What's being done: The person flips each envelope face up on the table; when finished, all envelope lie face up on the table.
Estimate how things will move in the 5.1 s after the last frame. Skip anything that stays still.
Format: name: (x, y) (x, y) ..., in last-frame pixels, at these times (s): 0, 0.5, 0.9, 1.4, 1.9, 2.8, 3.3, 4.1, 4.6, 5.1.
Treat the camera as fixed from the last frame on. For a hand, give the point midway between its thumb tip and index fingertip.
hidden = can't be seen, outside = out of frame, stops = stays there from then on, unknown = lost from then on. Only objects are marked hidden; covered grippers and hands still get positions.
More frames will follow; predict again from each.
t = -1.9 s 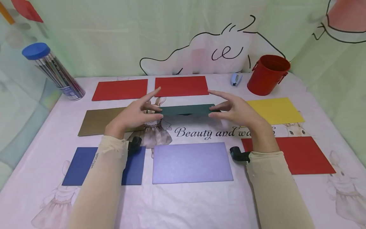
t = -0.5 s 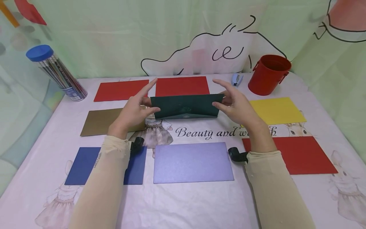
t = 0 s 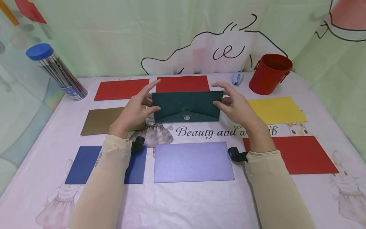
dark green envelope: (187, 107) (187, 109) (186, 112) (187, 116) (187, 117) stops
left hand: (168, 96) (170, 104) (170, 107) (173, 111) (173, 113) (172, 114) (172, 113) (177, 86) stops
right hand: (222, 95) (222, 101) (222, 104) (220, 114) (220, 116) (221, 116) (220, 115) (210, 87) (207, 85) (207, 87)

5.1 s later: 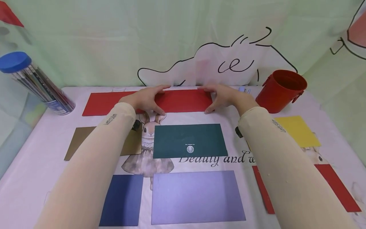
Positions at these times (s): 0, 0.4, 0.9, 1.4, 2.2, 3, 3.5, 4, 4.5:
red envelope: (184, 101) (184, 101) (184, 99) (185, 96) (185, 93) (186, 96) (186, 99) (186, 101) (184, 103)
left hand: (177, 100) (177, 100) (178, 96) (176, 89) (174, 80) (174, 89) (175, 95) (176, 98) (161, 91)
right hand: (211, 100) (210, 100) (211, 95) (212, 89) (217, 81) (220, 88) (217, 94) (214, 98) (196, 97)

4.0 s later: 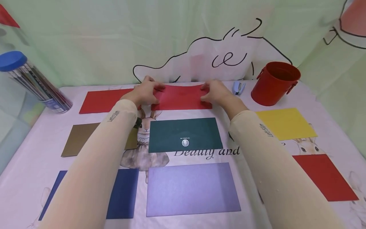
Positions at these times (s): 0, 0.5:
left hand: (171, 94) (156, 87)
right hand: (210, 94) (191, 92)

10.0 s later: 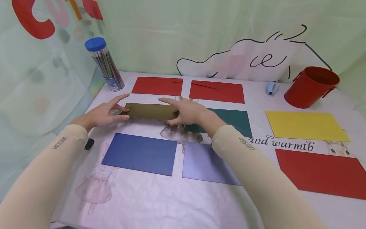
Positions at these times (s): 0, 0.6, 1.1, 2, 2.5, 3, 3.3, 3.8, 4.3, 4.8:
gold envelope: (150, 111) (148, 105) (148, 101) (148, 111) (149, 113) stops
navy blue envelope: (142, 154) (142, 154) (142, 154) (142, 154) (142, 154) (142, 154) (142, 154) (138, 155) (139, 154) (135, 146)
left hand: (138, 105) (133, 92) (134, 87) (144, 106) (145, 108) (140, 137) (132, 157) (131, 155) (127, 150) (120, 131)
right hand: (172, 111) (175, 100) (178, 93) (180, 106) (182, 112) (171, 141) (165, 160) (167, 164) (164, 158) (161, 150)

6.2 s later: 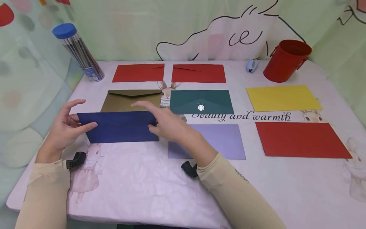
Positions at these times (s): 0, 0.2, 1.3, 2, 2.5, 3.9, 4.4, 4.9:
navy blue envelope: (120, 127) (122, 127) (126, 135) (129, 137) stops
red envelope: (301, 140) (301, 140) (301, 140) (301, 140) (301, 140) (303, 144) (304, 144) (310, 141)
left hand: (99, 114) (103, 118) (113, 130) (180, 106) (268, 131) (287, 144) (289, 139) (298, 136)
right hand: (150, 116) (153, 118) (160, 130) (242, 126) (326, 142) (331, 149) (331, 146) (342, 139)

